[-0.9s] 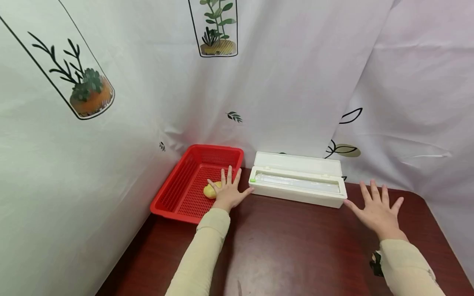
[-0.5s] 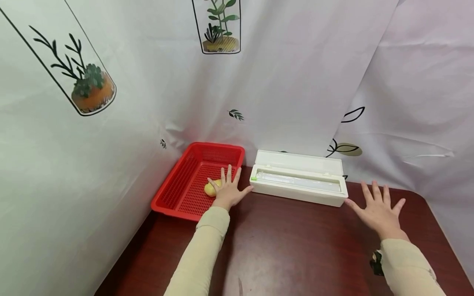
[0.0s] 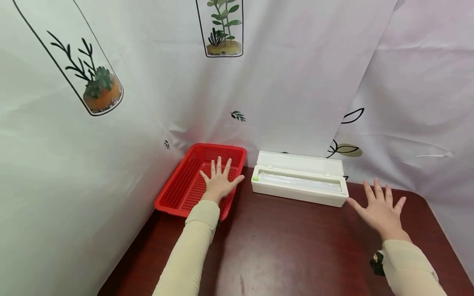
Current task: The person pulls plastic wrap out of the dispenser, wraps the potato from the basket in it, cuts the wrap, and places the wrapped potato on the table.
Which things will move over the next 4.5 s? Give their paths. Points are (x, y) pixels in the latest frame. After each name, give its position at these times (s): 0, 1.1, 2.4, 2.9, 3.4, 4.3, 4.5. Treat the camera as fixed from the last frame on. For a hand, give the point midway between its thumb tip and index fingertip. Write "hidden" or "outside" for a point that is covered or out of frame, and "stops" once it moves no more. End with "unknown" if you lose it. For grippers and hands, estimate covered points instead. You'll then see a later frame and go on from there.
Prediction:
clear plastic wrap sheet: (300, 182) (300, 182) (298, 179) (299, 177) (299, 176) (301, 170) (301, 169)
left hand: (233, 168) (262, 172) (261, 173) (260, 171) (258, 169) (259, 158) (259, 156)
right hand: (358, 191) (334, 185) (334, 186) (335, 181) (337, 178) (343, 167) (344, 164)

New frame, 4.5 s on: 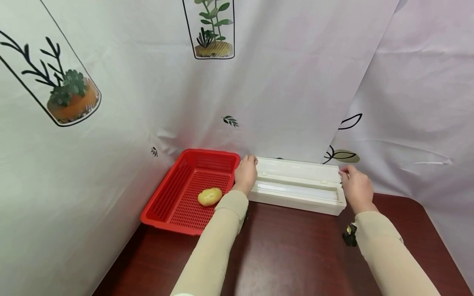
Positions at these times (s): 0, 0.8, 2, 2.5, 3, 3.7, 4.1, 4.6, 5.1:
clear plastic wrap sheet: (298, 178) (298, 174) (300, 169) (302, 169) (303, 179) (301, 201) (301, 214) (299, 224) (296, 230)
left hand: (253, 163) (253, 152) (249, 143) (249, 141) (247, 159) (241, 200) (243, 214) (244, 227) (245, 237)
right hand: (342, 172) (349, 161) (360, 150) (367, 148) (373, 170) (374, 220) (369, 239) (357, 255) (347, 267)

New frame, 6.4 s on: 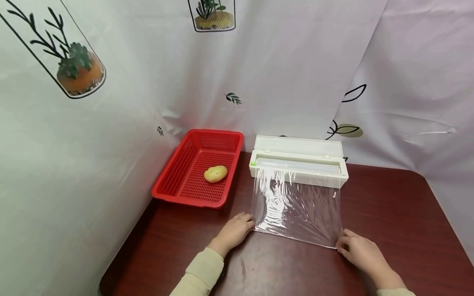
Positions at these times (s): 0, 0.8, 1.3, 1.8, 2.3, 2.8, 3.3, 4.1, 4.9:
yellow potato: (216, 173) (216, 173) (216, 173) (216, 173) (219, 172) (220, 172) (241, 174) (282, 177) (298, 198)
left hand: (251, 231) (248, 240) (248, 240) (221, 173) (214, 173) (214, 172) unknown
right hand: (338, 254) (339, 256) (339, 251) (343, 233) (345, 228) (343, 227) (339, 229) (333, 236) (332, 241)

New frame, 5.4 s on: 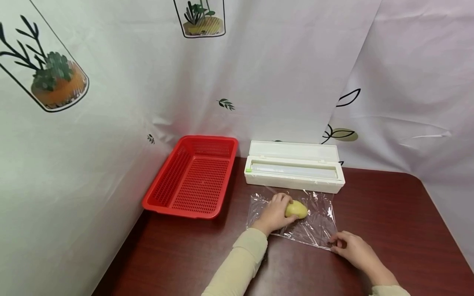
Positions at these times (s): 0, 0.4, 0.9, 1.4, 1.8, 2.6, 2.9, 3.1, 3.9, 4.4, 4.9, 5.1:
green slide cutter: (248, 170) (248, 170) (248, 170) (248, 170) (248, 170) (248, 169) (250, 170) (252, 170) (266, 171) (282, 173) (287, 174) (289, 174)
left hand: (293, 213) (294, 212) (294, 212) (293, 208) (251, 182) (246, 173) stops
right hand: (330, 250) (331, 253) (331, 254) (328, 237) (280, 179) (246, 172) (248, 172) (251, 172) (263, 173) (278, 174) (286, 175) (288, 175)

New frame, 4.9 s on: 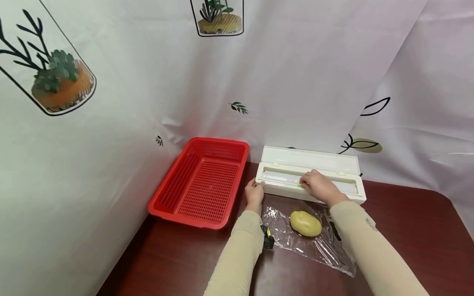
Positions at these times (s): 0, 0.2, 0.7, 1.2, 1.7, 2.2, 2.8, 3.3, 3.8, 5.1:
green slide cutter: (301, 185) (303, 185) (302, 185) (310, 187) (337, 191) (360, 194) stops
left hand: (258, 181) (257, 181) (260, 177) (260, 179) (260, 179) (260, 179) (260, 179) (258, 191) (267, 236) (269, 211)
right hand: (300, 186) (302, 187) (298, 186) (308, 188) (337, 194) (359, 196) (368, 193) (353, 233) (344, 278) (354, 234)

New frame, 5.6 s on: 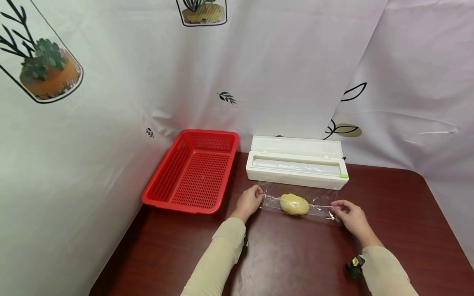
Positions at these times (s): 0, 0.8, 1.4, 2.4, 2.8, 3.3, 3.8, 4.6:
left hand: (260, 197) (258, 196) (263, 185) (268, 189) (264, 193) (260, 195) (263, 214) (262, 209)
right hand: (332, 209) (334, 209) (331, 177) (306, 179) (309, 184) (333, 196) (332, 221) (322, 215)

